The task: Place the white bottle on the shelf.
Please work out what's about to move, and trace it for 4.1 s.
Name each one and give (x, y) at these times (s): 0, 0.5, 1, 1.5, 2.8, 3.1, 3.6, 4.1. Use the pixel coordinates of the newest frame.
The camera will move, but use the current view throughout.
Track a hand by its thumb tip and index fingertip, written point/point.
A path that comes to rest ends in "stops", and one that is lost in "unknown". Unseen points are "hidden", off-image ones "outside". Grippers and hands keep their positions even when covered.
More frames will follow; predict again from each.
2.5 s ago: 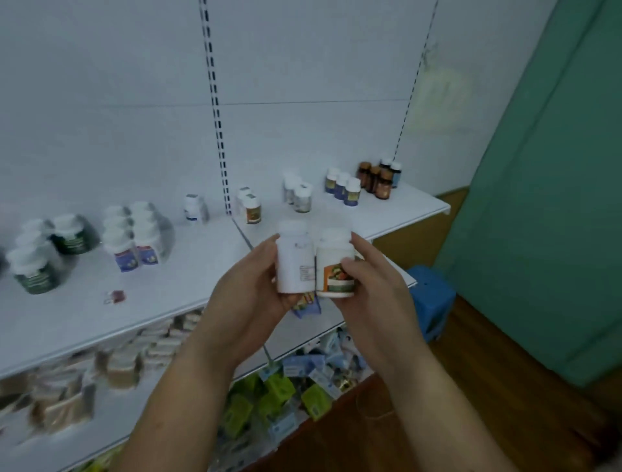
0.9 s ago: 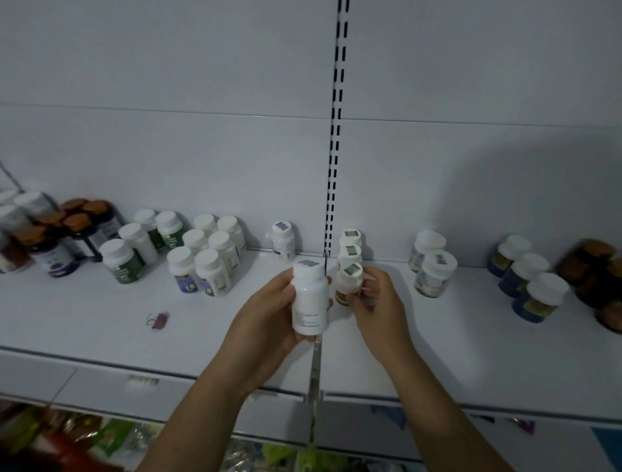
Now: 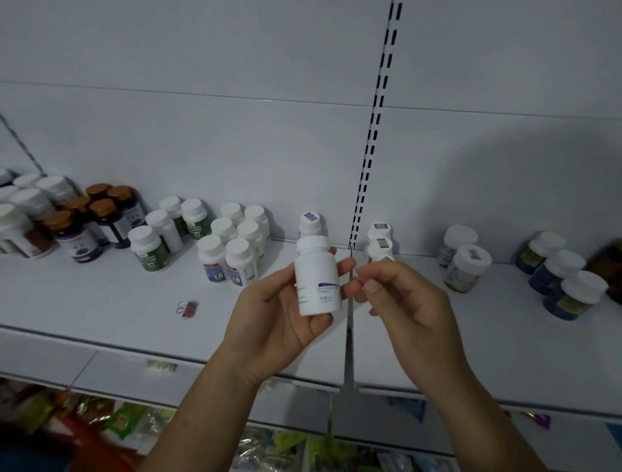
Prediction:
white bottle with blue label: (317, 275) (306, 313) (312, 258) (305, 244) hidden hidden hidden hidden
left hand: (307, 263)/(346, 255) (302, 300)/(325, 289) (297, 257)/(307, 243) (291, 232)/(315, 239) outside unknown
right hand: (368, 283)/(358, 278) (322, 319)/(322, 294) (308, 272)/(314, 255) (306, 257)/(315, 242) outside unknown

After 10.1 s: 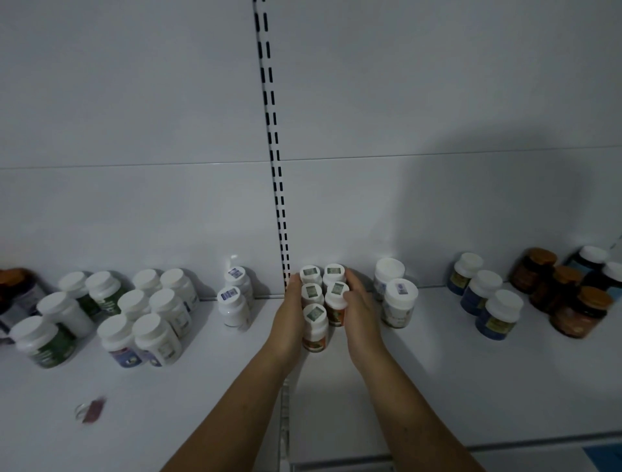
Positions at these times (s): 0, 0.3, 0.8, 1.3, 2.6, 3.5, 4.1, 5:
left hand: (301, 279)/(329, 283) (288, 262)/(294, 256) (11, 371)/outside unknown
right hand: (342, 297)/(330, 273) (345, 278)/(345, 252) (51, 357)/(53, 275) unknown

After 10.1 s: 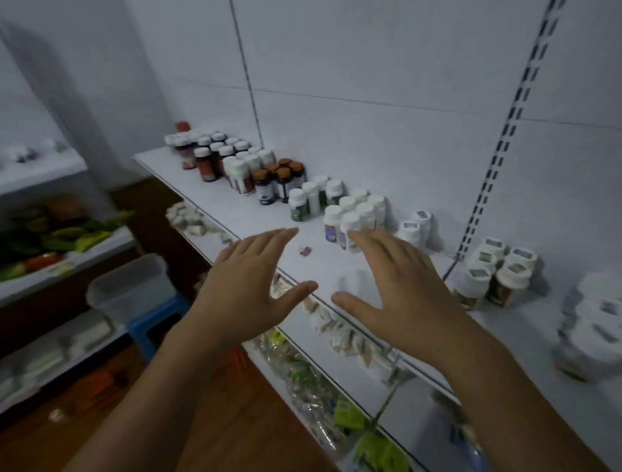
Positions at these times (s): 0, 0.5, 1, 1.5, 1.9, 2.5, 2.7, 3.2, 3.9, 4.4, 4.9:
white bottle with blue label: (57, 417) (57, 417) (57, 417) (57, 417) (57, 417) (57, 417) (57, 417) (52, 414) outside outside outside
left hand: (317, 282)/(297, 223) (41, 285)/(26, 248) outside outside outside outside (38, 412)/(23, 413) (59, 417)/(52, 417) outside outside outside
right hand: (334, 288)/(352, 226) (57, 288)/(71, 236) outside outside outside outside (37, 392)/(38, 381) (52, 419)/(52, 410) outside outside outside

